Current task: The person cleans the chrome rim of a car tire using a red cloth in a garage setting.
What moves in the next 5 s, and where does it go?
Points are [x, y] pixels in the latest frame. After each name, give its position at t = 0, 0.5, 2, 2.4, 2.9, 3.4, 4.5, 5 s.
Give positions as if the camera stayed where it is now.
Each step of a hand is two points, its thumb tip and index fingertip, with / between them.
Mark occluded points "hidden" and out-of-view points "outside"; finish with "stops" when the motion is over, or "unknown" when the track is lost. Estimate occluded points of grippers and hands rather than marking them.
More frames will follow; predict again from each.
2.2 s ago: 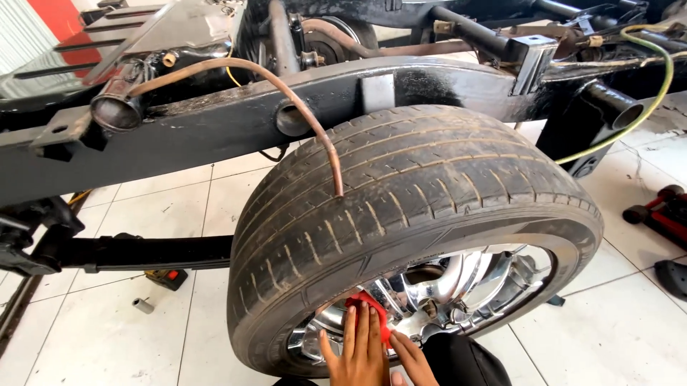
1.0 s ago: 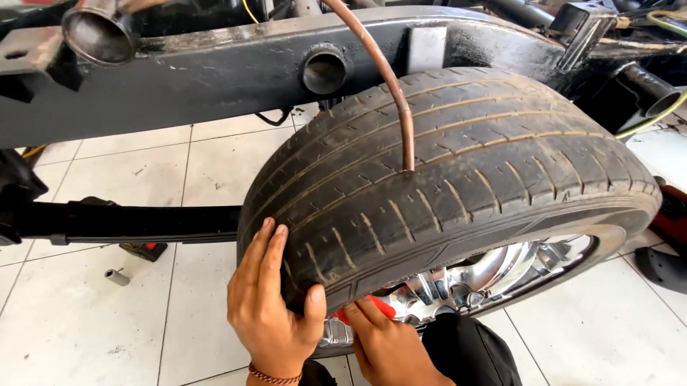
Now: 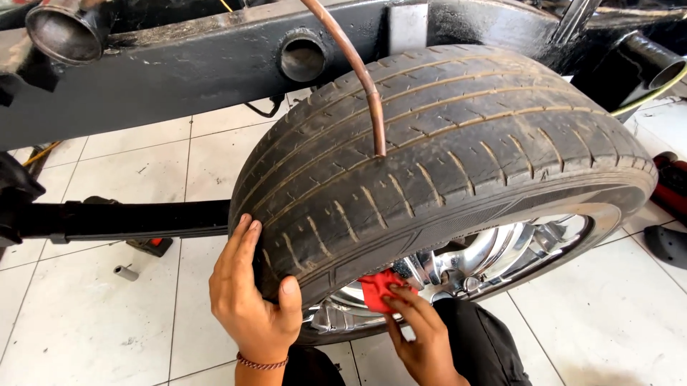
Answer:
red cloth: [384, 289] [391, 373] [350, 313] [334, 303] [346, 318] [381, 320] [343, 332] [354, 319]
left hand: [292, 267]/[256, 223] [297, 268]/[261, 222] [306, 265]/[266, 220] [313, 270]/[271, 222] [311, 271]/[269, 223] [313, 271]/[272, 224] [317, 274]/[277, 227] [310, 270]/[273, 226]
right hand: [388, 320]/[387, 296] [413, 372]/[410, 366] [348, 300]/[388, 287] [326, 291]/[366, 291] [349, 296]/[360, 290] [397, 302]/[407, 288] [368, 321]/[358, 315] [381, 306]/[371, 298]

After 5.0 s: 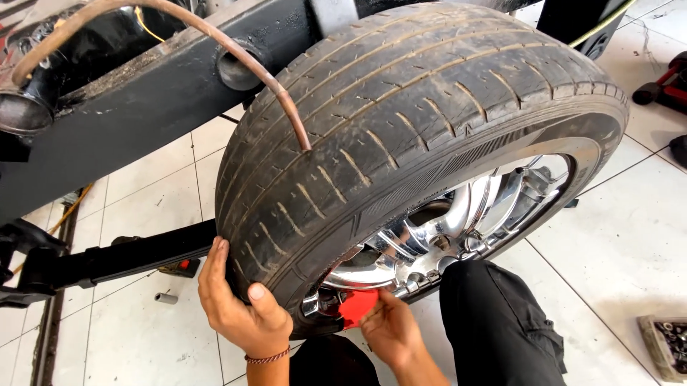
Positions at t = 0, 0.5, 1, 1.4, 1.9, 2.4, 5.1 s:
red cloth: [359, 306] [470, 275] [435, 291] [421, 328] hidden hidden [558, 152]
left hand: [253, 277]/[222, 243] [246, 285]/[216, 247] [255, 281]/[224, 246] [259, 279]/[228, 243] [209, 231]/[204, 216] [254, 132]/[251, 115] unknown
right hand: [383, 288]/[371, 282] [481, 266]/[478, 253] [413, 300]/[413, 291] [433, 335]/[428, 330] unknown

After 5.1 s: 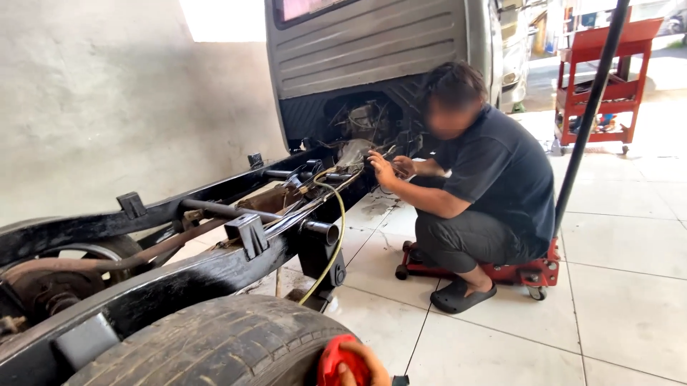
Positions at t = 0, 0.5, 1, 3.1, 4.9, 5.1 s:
red cloth: [339, 361] [323, 381] outside outside outside outside
right hand: [346, 360]/[346, 344] [332, 376]/[329, 352] [296, 385]/[300, 373] outside [316, 362]/[315, 352] outside

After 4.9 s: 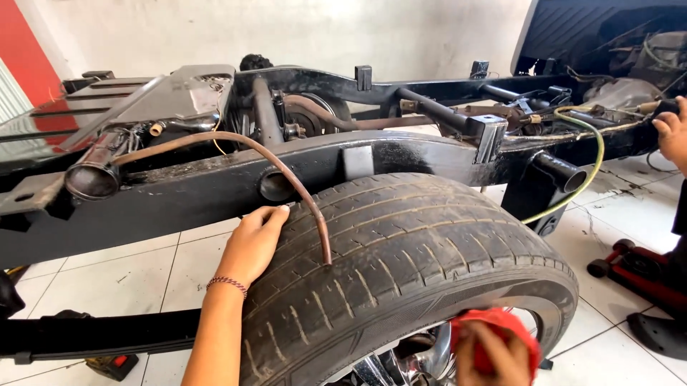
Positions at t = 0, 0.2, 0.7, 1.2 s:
red cloth: [494, 332] [496, 340] [420, 345] [437, 348]
right hand: [501, 293]/[506, 284] [464, 332]/[479, 324] [397, 355]/[404, 343] [410, 366]/[405, 346]

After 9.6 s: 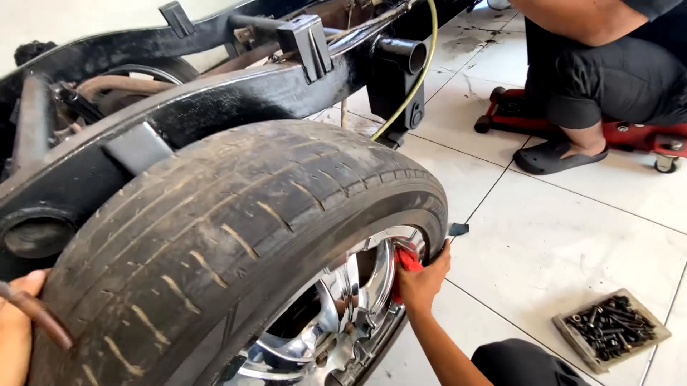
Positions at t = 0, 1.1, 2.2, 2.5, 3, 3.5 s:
red cloth: [405, 268] [404, 260] [391, 254] stops
left hand: [31, 256]/[62, 261] [27, 261]/[49, 263] [29, 267]/[51, 271] [26, 258]/[46, 260] stops
right hand: [395, 256]/[446, 240] [401, 250]/[430, 232] [388, 239]/[431, 194] [391, 242]/[436, 193] [394, 243]/[434, 192] [395, 242]/[433, 202]

